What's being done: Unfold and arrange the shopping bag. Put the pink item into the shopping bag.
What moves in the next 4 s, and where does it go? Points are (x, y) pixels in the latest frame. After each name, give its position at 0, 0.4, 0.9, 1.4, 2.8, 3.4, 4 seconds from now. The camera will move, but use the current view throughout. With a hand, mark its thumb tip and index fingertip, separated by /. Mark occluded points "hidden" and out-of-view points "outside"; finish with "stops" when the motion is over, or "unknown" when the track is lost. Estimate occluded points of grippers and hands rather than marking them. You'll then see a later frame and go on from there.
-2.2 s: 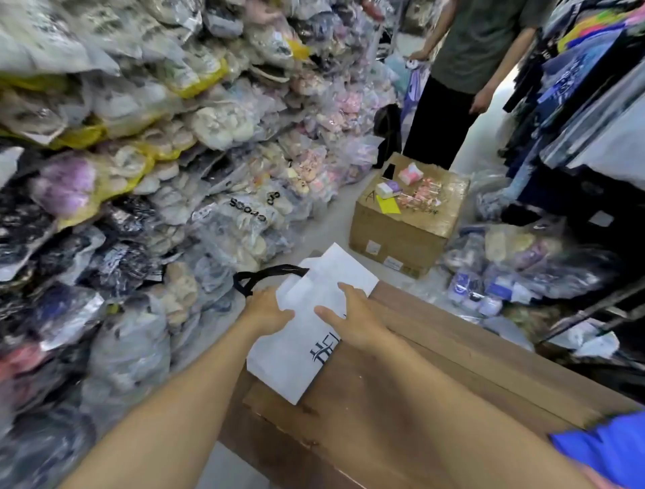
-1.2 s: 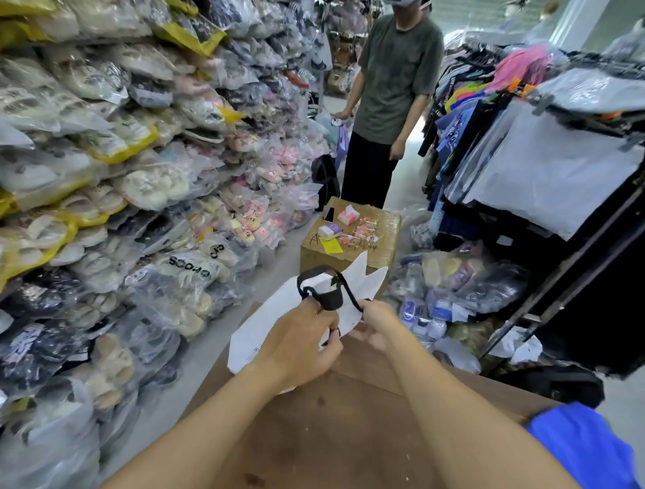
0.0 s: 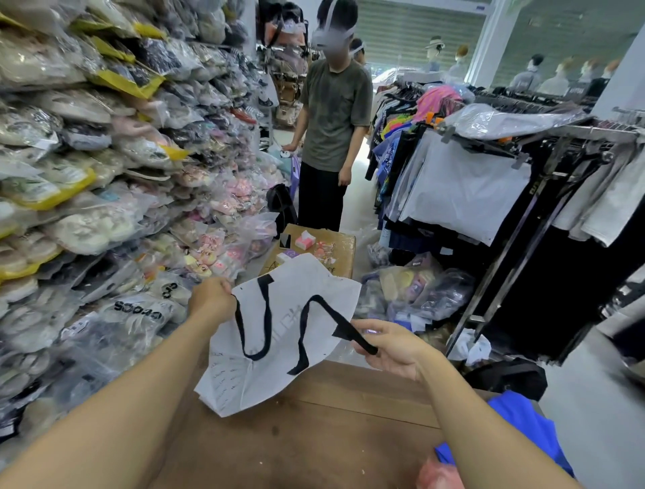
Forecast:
white shopping bag with black handles: (280, 333) (280, 350) (282, 382) (297, 372) (328, 343) (331, 345) (348, 367)
small pink plastic bundle: (439, 476) (439, 476) (439, 476) (439, 476) (439, 476) (439, 476) outside
left hand: (214, 302)/(227, 298) (289, 289)/(282, 294) (264, 311)/(271, 313) (259, 319)/(268, 290) (311, 258)/(323, 252) (314, 272)/(324, 249) (333, 311)/(342, 308)
right hand: (357, 340)/(349, 328) (369, 357)/(361, 346) (327, 377)/(340, 366) (356, 325)/(349, 314) (334, 353)/(338, 331) (370, 368)/(370, 366) outside/(433, 474)

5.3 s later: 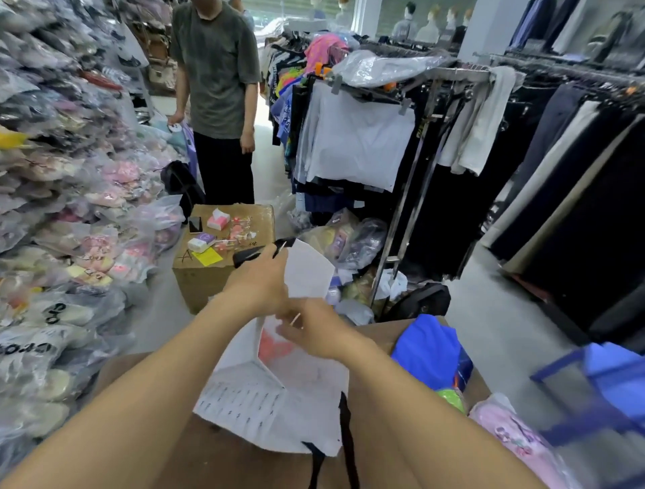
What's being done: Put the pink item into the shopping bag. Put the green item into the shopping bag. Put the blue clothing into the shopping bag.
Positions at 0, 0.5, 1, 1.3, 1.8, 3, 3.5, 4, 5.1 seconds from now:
white shopping bag with black handles: (282, 373) (286, 378) (274, 363) (274, 382) (329, 394) (278, 368) (270, 355) (246, 394) (275, 393)
small green item: (450, 400) (438, 411) (322, 349) (220, 386) (235, 380) stops
blue clothing: (430, 351) (430, 351) (430, 351) (430, 351) (430, 351) (409, 379) (417, 304) (294, 356) (309, 390)
left hand: (280, 282)/(284, 250) (296, 285)/(300, 256) (251, 288)/(280, 258) (220, 317)/(264, 282) (325, 298)/(330, 275) (290, 312)/(296, 300) (274, 299)/(290, 277) (241, 295)/(255, 289) (276, 296)/(284, 262)
right hand: (281, 328)/(278, 320) (425, 414)/(448, 388) (309, 353)/(317, 318) (219, 394)/(218, 363) (344, 332)/(338, 319) (416, 375)/(427, 379) (426, 308)/(425, 299) (300, 325)/(301, 323) (281, 318)/(297, 325)

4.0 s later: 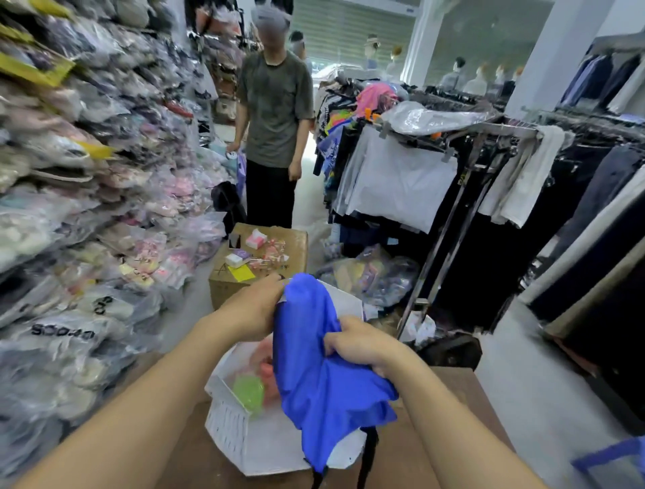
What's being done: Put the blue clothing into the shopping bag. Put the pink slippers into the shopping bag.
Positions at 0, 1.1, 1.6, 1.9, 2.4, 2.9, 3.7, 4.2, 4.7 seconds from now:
white shopping bag with black handles: (270, 408) (296, 413) (304, 434) (304, 435) (305, 435) (305, 428) (299, 423) (295, 400) (284, 413)
blue clothing: (321, 378) (328, 417) (328, 417) (328, 417) (328, 417) (328, 417) (328, 417) (328, 417) hidden
pink slippers in clear wrapping: outside outside outside outside outside outside (457, 486) (468, 382) (301, 434)
left hand: (278, 312)/(291, 308) (309, 318)/(320, 287) (340, 372)/(354, 343) unknown
right hand: (328, 349)/(330, 347) (309, 340)/(323, 350) (454, 423)/(450, 401) outside/(483, 454) outside (429, 414)/(432, 394) (420, 443)/(452, 431) (440, 320)/(461, 295) (290, 376)/(299, 337)

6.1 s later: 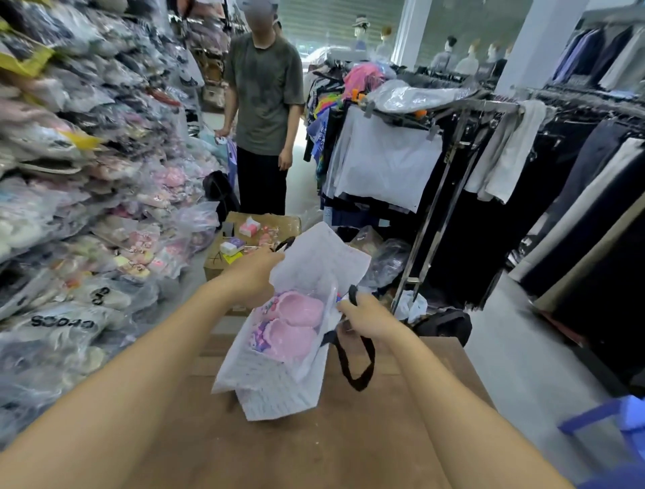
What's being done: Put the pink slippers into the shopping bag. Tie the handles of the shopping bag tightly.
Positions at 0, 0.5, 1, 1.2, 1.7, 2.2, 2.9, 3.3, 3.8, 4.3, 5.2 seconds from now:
white shopping bag with black handles: (287, 338) (307, 347) (310, 334) (309, 336) (315, 335) (296, 341) (289, 340) (290, 343) (290, 342) (286, 345) (296, 346)
pink slippers in clear wrapping: (289, 326) (302, 323) (307, 308) (307, 308) (317, 301) (299, 320) (290, 318) (294, 318) (290, 314) (285, 309) hidden
left hand: (264, 286)/(279, 266) (280, 290)/(274, 274) (303, 210)/(317, 184) (301, 216)/(319, 183) (292, 240)/(307, 232) (261, 232)/(293, 238) (313, 233)/(316, 254) (316, 240)/(326, 238) (292, 262)/(300, 262) (288, 249)/(289, 261) (273, 254)/(263, 254)
right hand: (344, 307)/(351, 317) (313, 275)/(329, 290) (308, 230)/(302, 211) (299, 247)/(292, 208) (301, 220)/(302, 217) (311, 217)/(327, 225) (304, 236)/(314, 222) (324, 239)/(327, 245) (304, 236)/(306, 248) (306, 267)/(294, 252) (328, 287)/(331, 295)

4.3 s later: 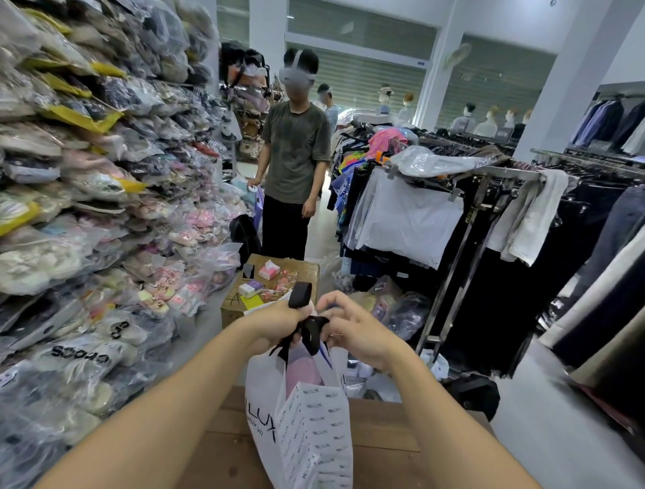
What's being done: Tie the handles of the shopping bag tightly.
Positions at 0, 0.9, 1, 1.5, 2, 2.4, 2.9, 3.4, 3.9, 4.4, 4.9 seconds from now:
white shopping bag with black handles: (300, 413) (310, 414) (305, 411) (293, 416) (302, 416) (308, 416) (309, 418) stops
left hand: (309, 309)/(310, 321) (294, 312)/(284, 311) (290, 319)/(280, 313) (241, 326)/(249, 324) (312, 309)/(310, 323) (321, 337)/(321, 334) (314, 340)/(322, 331) (300, 337)/(314, 345) (307, 341)/(325, 343) (313, 348)/(314, 356) (317, 345)/(316, 358)
right hand: (326, 329)/(316, 314) (348, 352)/(351, 363) (349, 329)/(350, 336) (332, 344)/(335, 354) (306, 321)/(306, 329) (322, 311)/(318, 315) (323, 330)/(318, 331) (321, 319)/(330, 332) (323, 319)/(326, 332) (325, 319)/(324, 336) (316, 336)/(328, 355)

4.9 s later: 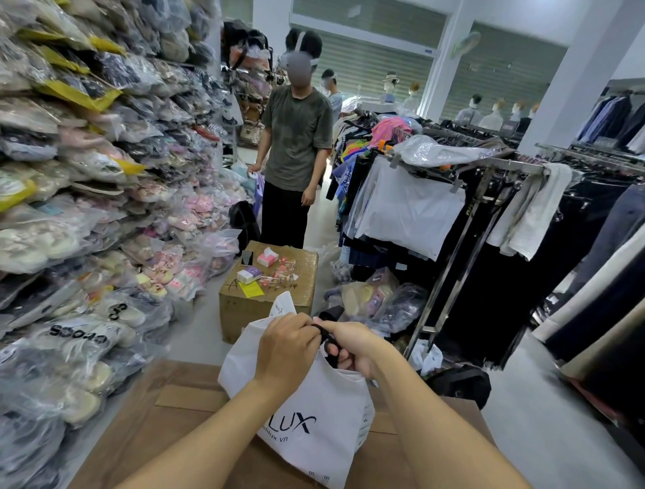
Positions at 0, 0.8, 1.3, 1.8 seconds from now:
left hand: (314, 329)/(313, 343) (301, 336)/(292, 338) (309, 348)/(307, 301) (267, 325)/(278, 315)
right hand: (313, 321)/(324, 340) (317, 303)/(319, 327) (314, 346)/(332, 336) (370, 361)/(344, 330)

